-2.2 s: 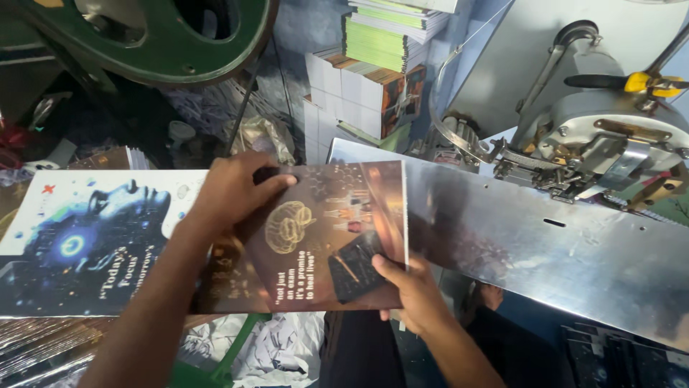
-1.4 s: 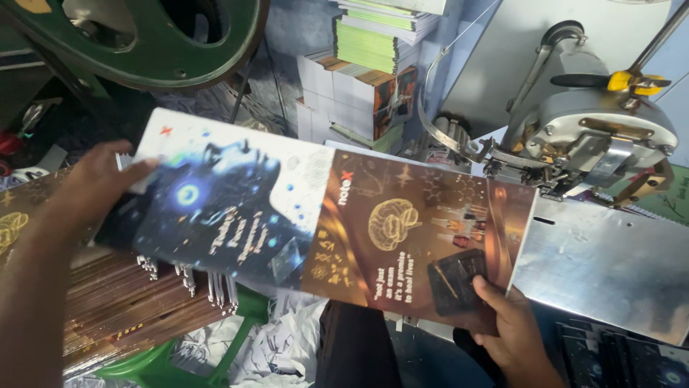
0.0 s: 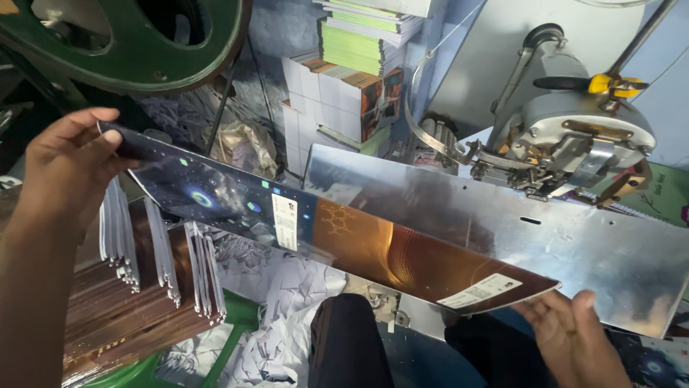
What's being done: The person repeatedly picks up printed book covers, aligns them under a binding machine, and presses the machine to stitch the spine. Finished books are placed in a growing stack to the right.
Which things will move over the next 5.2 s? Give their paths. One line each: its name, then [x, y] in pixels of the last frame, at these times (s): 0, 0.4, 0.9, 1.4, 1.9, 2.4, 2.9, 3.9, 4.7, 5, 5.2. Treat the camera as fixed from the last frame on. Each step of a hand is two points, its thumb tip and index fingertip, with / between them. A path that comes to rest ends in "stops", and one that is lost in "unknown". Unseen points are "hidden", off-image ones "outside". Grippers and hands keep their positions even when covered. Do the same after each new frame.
long booklet with blue and brown printed cover: [314, 228] [279, 198] [238, 143] [275, 161] [315, 178] [336, 191] [367, 199] [404, 208] [404, 210] [410, 213] [423, 217]
left hand: [116, 134]/[118, 116] [61, 91]/[59, 77] [83, 89]/[80, 73] [137, 83]/[131, 63] [198, 107]/[199, 98] [233, 122]/[235, 115] [263, 131]/[265, 122] [296, 139]/[298, 130] [298, 143]/[299, 132] [303, 145]/[304, 135] [316, 145]/[315, 133]
right hand: [581, 283]/[516, 278] [498, 297]/[475, 281] [431, 230]/[434, 247] [434, 191]/[426, 193] [454, 185]/[455, 202] [479, 197]/[485, 218] [515, 206]/[519, 228] [555, 220]/[572, 192] [556, 221]/[574, 192] [564, 225]/[581, 196] [578, 229]/[596, 206]

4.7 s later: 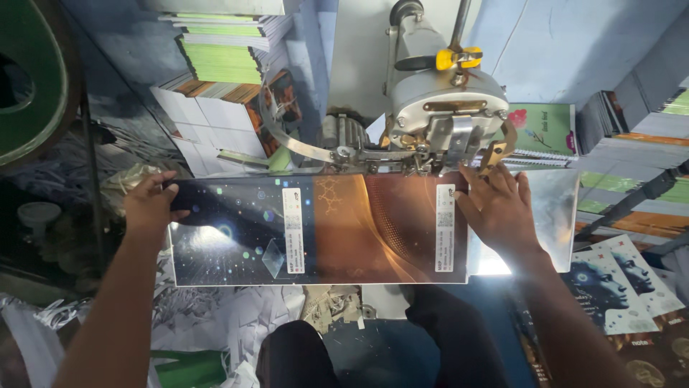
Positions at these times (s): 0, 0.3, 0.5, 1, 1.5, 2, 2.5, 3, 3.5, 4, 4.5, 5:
long booklet with blue and brown printed cover: [314, 230] [321, 231] [336, 231] [356, 232] [366, 230] [386, 228] [404, 226] [404, 229] [426, 229] [451, 229] [458, 229] [474, 229]
left hand: [177, 188]/[176, 174] [183, 189]/[182, 176] [197, 186]/[193, 172] [218, 190]/[214, 177] [228, 188]/[223, 175] [247, 185]/[241, 174] [265, 186]/[260, 175] [262, 193]/[243, 178] [282, 203]/[280, 189] [304, 204]/[305, 189] [312, 205]/[314, 189] [328, 204]/[329, 188]
right hand: [459, 199]/[467, 166] [467, 200]/[474, 167] [480, 199]/[491, 171] [502, 196]/[509, 166] [513, 196]/[520, 166] [530, 190]/[540, 161] [550, 190]/[560, 162] [543, 185]/[561, 162] [450, 192]/[459, 169] [458, 198]/[475, 164] [466, 198]/[487, 171] [453, 195]/[464, 166]

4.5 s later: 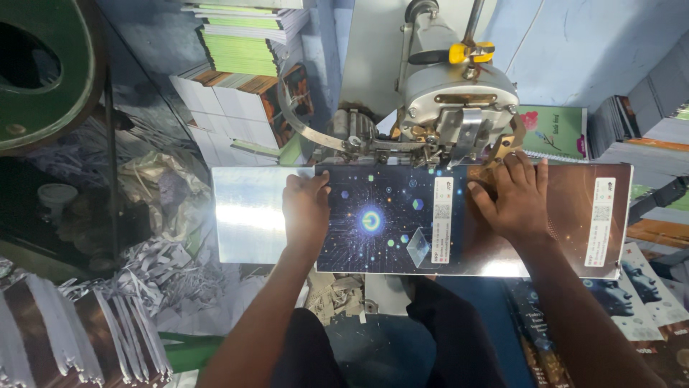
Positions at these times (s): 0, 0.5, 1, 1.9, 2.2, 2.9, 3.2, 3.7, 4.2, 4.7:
long booklet with blue and brown printed cover: [464, 220] [479, 220] [513, 219] [524, 218] [528, 217] [560, 223] [565, 221] [573, 223] [574, 221] [597, 230]
left hand: [323, 190]/[325, 175] [338, 190]/[340, 174] [367, 192]/[373, 179] [377, 192]/[381, 177] [380, 192]/[386, 176] [410, 208]/[412, 181] [415, 210]/[417, 182] stops
right hand: [474, 190]/[496, 165] [461, 187]/[473, 159] [469, 189]/[485, 157] [464, 224]/[487, 194] [461, 215]/[485, 183] [465, 195]/[480, 161] [470, 195]/[488, 164] [488, 205]/[492, 165] [568, 206]/[532, 160] [590, 201]/[572, 169]

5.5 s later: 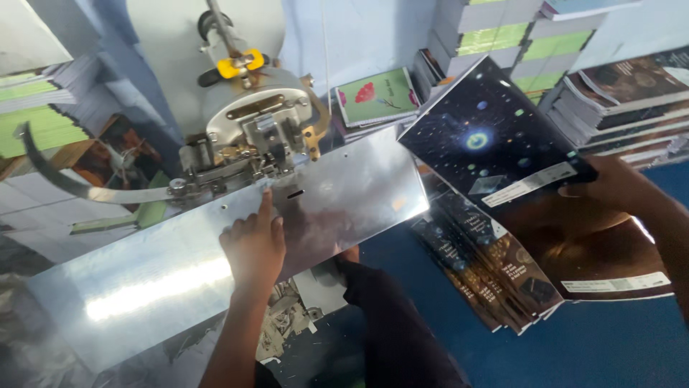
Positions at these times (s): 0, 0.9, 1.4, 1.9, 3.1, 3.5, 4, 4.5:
long booklet with blue and brown printed cover: [538, 205] [543, 227] [535, 222] [517, 217] [517, 217] [517, 217] [517, 217] hidden
left hand: [278, 221]/[266, 191] [274, 222]/[263, 192] [276, 223]/[263, 193] [276, 223]/[261, 193] [226, 231]/[230, 228] [173, 277]/[168, 265] [88, 365]/[41, 341] outside
right hand: [564, 194]/[567, 176] [506, 238]/[512, 204] [479, 193]/[485, 163] [402, 168]/[402, 132] [252, 227]/[232, 206] [209, 246]/[194, 210] [200, 245]/[192, 209] [194, 249]/[184, 213]

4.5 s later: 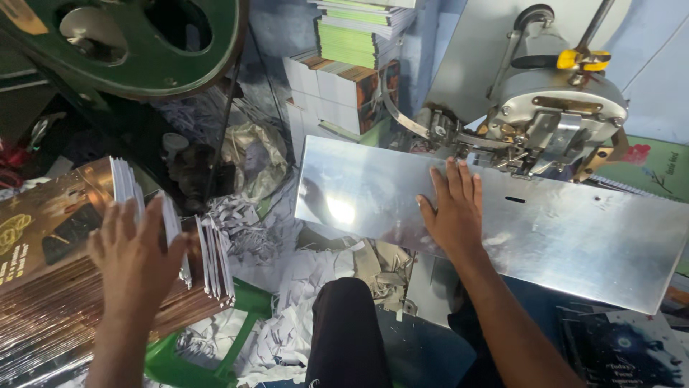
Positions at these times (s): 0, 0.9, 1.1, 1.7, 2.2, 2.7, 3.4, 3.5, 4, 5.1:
long booklet with blue and brown printed cover: [21, 228] [4, 233] outside [20, 243] [90, 231] [108, 237] [164, 236] [163, 236] [166, 232] [249, 221]
left hand: [187, 237]/[158, 196] [117, 239]/[104, 218] [106, 230]/[98, 225] [180, 238]/[174, 226] [268, 232]/[259, 215] [270, 239]/[266, 221] [237, 177]/[221, 162] [231, 174]/[216, 160] [246, 168]/[231, 157] [136, 183]/[112, 175]
right hand: [419, 199]/[434, 169] [421, 200]/[435, 170] [420, 201]/[434, 170] [420, 202]/[436, 171] [337, 203]/[337, 208] [296, 214]/[288, 207] [331, 215]/[325, 203] [331, 217]/[331, 193] [331, 224]/[326, 225] [414, 230]/[404, 231]

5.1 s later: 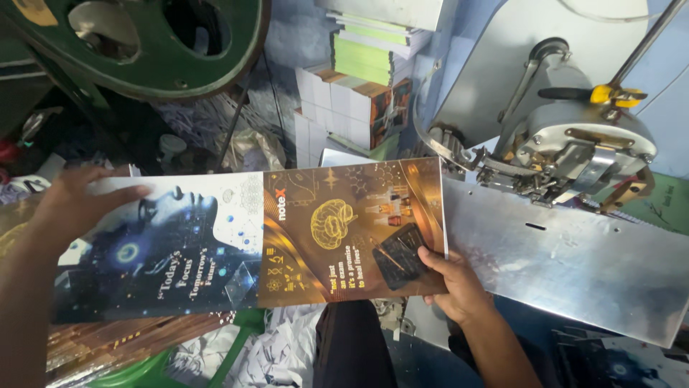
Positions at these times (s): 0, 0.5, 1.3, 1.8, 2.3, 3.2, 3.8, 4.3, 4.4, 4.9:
long booklet with blue and brown printed cover: [263, 239] [270, 213] [277, 200] [257, 165] [256, 120] [326, 187] [362, 201] [394, 211] [399, 214] [407, 215]
left hand: [141, 195]/[115, 185] [58, 204]/[74, 213] [52, 122]/[50, 105] [81, 72]/[83, 51] [118, 60]/[122, 44] [226, 121]/[230, 115] [265, 140]/[269, 131] [291, 146]/[295, 136] [295, 149]/[299, 138] [301, 150]/[305, 139]
right hand: [426, 251]/[415, 252] [433, 243]/[426, 242] [496, 226]/[475, 252] [463, 247]/[446, 256] [421, 217]/[417, 227] [456, 196]/[458, 202] [504, 206]/[508, 222] [545, 219]/[550, 238] [551, 219]/[557, 238] [556, 222]/[566, 199]

